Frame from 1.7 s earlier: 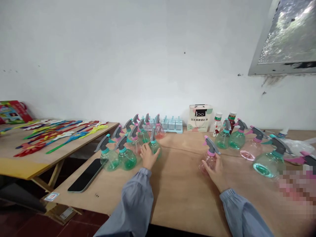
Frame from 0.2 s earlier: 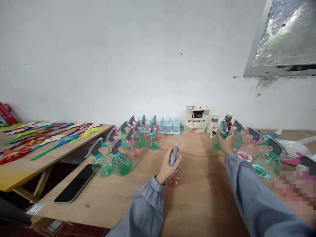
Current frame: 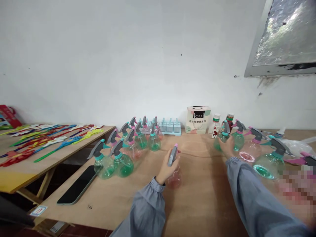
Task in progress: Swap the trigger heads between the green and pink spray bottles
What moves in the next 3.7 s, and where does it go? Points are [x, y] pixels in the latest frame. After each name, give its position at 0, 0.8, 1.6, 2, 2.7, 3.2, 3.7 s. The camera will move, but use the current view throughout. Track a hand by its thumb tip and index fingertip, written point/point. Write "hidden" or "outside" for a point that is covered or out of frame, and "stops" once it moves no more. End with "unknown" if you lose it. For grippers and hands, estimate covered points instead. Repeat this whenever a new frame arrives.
pink spray bottle: [173, 172] [178, 184] [180, 183] [179, 186] [155, 163] [148, 154] hidden
green spray bottle with teal collar: [222, 139] [208, 167] stops
left hand: [180, 157]/[178, 148] [179, 153]/[181, 156] [175, 152]/[179, 157] [179, 158]/[184, 161] [161, 146]/[160, 145] [155, 140]/[151, 139] unknown
right hand: [217, 135]/[226, 134] [206, 168]/[210, 160] stops

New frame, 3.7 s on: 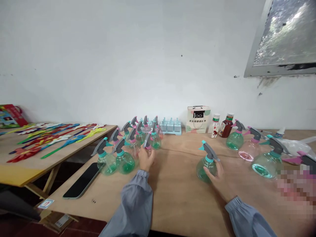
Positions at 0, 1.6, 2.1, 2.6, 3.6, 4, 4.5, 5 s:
green spray bottle with teal collar: [207, 165] [188, 176] [178, 176] [174, 170] [178, 180] [178, 185] [181, 181] [179, 178]
pink spray bottle: [296, 178] [296, 178] [275, 185] [259, 189] [202, 157] stops
right hand: [205, 167]/[208, 160] [195, 188]/[200, 169] unknown

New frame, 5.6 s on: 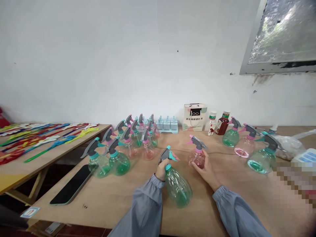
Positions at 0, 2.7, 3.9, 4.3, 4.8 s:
green spray bottle with teal collar: [177, 182] [142, 163] stops
pink spray bottle: [198, 155] [181, 167] [185, 173] [185, 178] [185, 179]
green spray bottle with teal collar: [263, 158] [261, 158] [205, 154] stops
left hand: [172, 160]/[173, 156] [183, 154]/[179, 152] [179, 151]/[178, 147] [179, 150]/[180, 152] [177, 149]/[178, 153]
right hand: [193, 162]/[201, 150] [259, 151]/[273, 154] [200, 159]/[209, 149] stops

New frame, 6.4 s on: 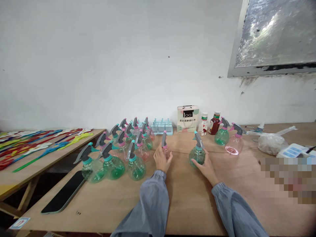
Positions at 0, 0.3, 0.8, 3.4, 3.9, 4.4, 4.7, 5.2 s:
pink spray bottle: [164, 149] [162, 139] [159, 130] stops
green spray bottle with teal collar: [197, 153] [197, 154] [197, 155] [178, 177] [176, 175] [175, 178] [176, 173] [175, 174]
pink spray bottle: [235, 142] [235, 142] [235, 142] [197, 156] stops
left hand: [169, 153]/[161, 144] [167, 142]/[158, 136] [164, 132]/[156, 128] [172, 155]/[172, 153] [171, 150]/[171, 153] [174, 153]/[174, 154] [171, 151]/[171, 154] [173, 152]/[173, 156]

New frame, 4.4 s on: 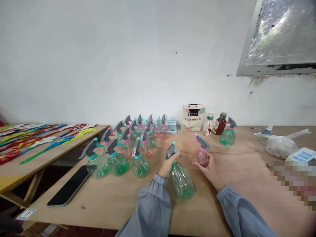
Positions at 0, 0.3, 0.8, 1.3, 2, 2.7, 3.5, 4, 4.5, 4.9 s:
green spray bottle with teal collar: [181, 177] [182, 173] [181, 173] [175, 167] [169, 162] [164, 140] [165, 138] stops
pink spray bottle: [201, 155] [201, 155] [201, 154] [201, 155] [201, 155] [201, 156] [195, 159] [182, 163] [182, 168] [177, 168]
green spray bottle with pink collar: [228, 134] [228, 134] [228, 134] [228, 134] [228, 134] [228, 134] [228, 134] [228, 134] [227, 135] [212, 154]
left hand: [180, 151]/[179, 152] [177, 150]/[176, 152] [179, 151]/[178, 154] [176, 150]/[174, 147] [174, 149]/[168, 141] [166, 137]/[161, 134] [199, 158]/[183, 142] [186, 159]/[179, 145] [185, 156]/[182, 147] [178, 151]/[178, 145]

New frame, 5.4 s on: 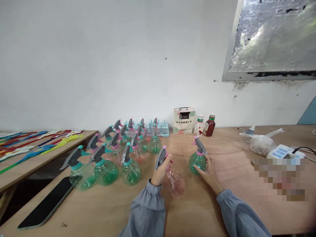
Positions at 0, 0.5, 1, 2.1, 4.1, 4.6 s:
pink spray bottle: [173, 176] [172, 175] [172, 177] [154, 161] [154, 157] [154, 157]
green spray bottle with pink collar: [198, 159] [198, 159] [197, 159] [197, 160] hidden [190, 169]
left hand: [172, 153]/[171, 154] [167, 151]/[167, 154] [173, 154]/[172, 152] [160, 147]/[157, 146] [157, 156]/[154, 152] [157, 156]/[154, 153]

